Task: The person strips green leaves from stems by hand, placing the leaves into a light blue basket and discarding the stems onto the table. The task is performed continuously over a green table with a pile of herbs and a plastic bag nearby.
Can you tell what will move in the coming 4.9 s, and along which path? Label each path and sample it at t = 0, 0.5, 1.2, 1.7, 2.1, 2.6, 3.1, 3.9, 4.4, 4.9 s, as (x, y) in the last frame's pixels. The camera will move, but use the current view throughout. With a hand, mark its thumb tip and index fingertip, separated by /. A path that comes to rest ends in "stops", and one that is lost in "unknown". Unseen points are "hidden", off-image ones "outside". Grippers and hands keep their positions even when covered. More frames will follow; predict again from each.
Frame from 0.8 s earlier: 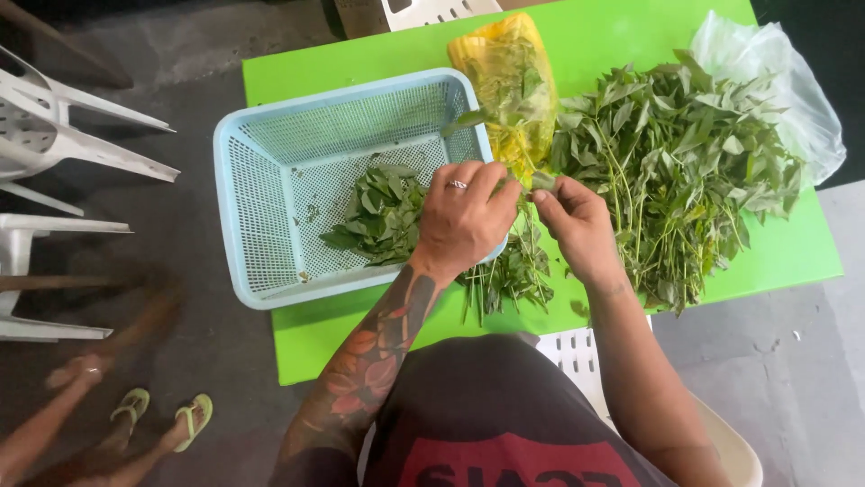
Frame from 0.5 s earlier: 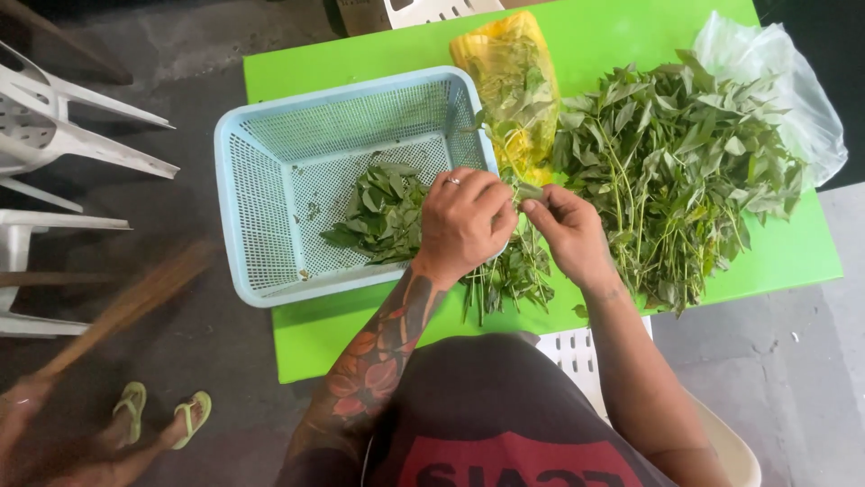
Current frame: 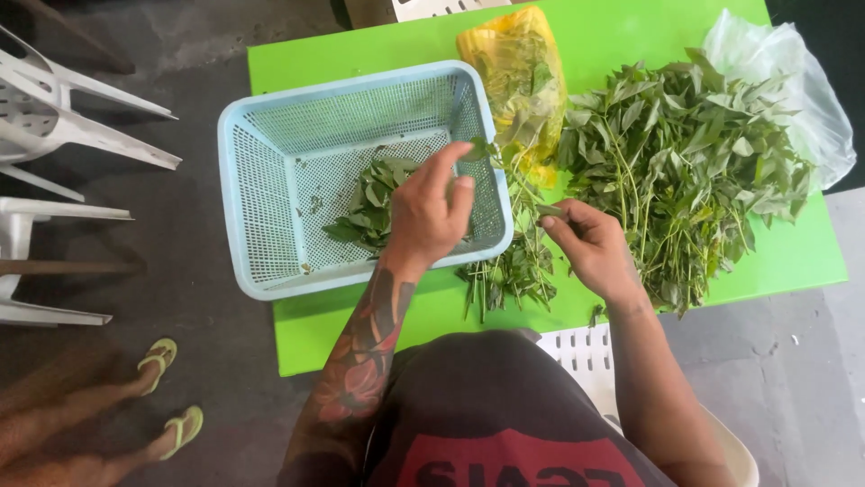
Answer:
thin leafy herb sprig: (522, 185) (520, 206) (511, 210) (514, 190) (524, 170) (575, 159) hidden hidden hidden hidden
long leafy herb stem: hidden hidden hidden hidden hidden hidden hidden (702, 116) (701, 126) (663, 172)
plucked green leaves: hidden hidden hidden (444, 206) (391, 154) hidden hidden hidden hidden hidden
left hand: (462, 178)/(469, 150) (469, 186)/(469, 186) (472, 210)/(501, 190) (419, 196)/(417, 201) (388, 161)/(402, 178) (374, 165)/(379, 179) (384, 212)/(391, 206) (417, 247)/(417, 245) (483, 238)/(485, 233) (458, 250)/(458, 246)
right hand: (545, 220)/(542, 233) (546, 228)/(543, 241) (544, 222)/(545, 242) (559, 195)/(557, 211) (562, 187)/(562, 207) (584, 171)/(581, 187) (546, 232)/(560, 218) (698, 157)/(692, 155) (675, 175)/(677, 178) (611, 224)/(621, 222)

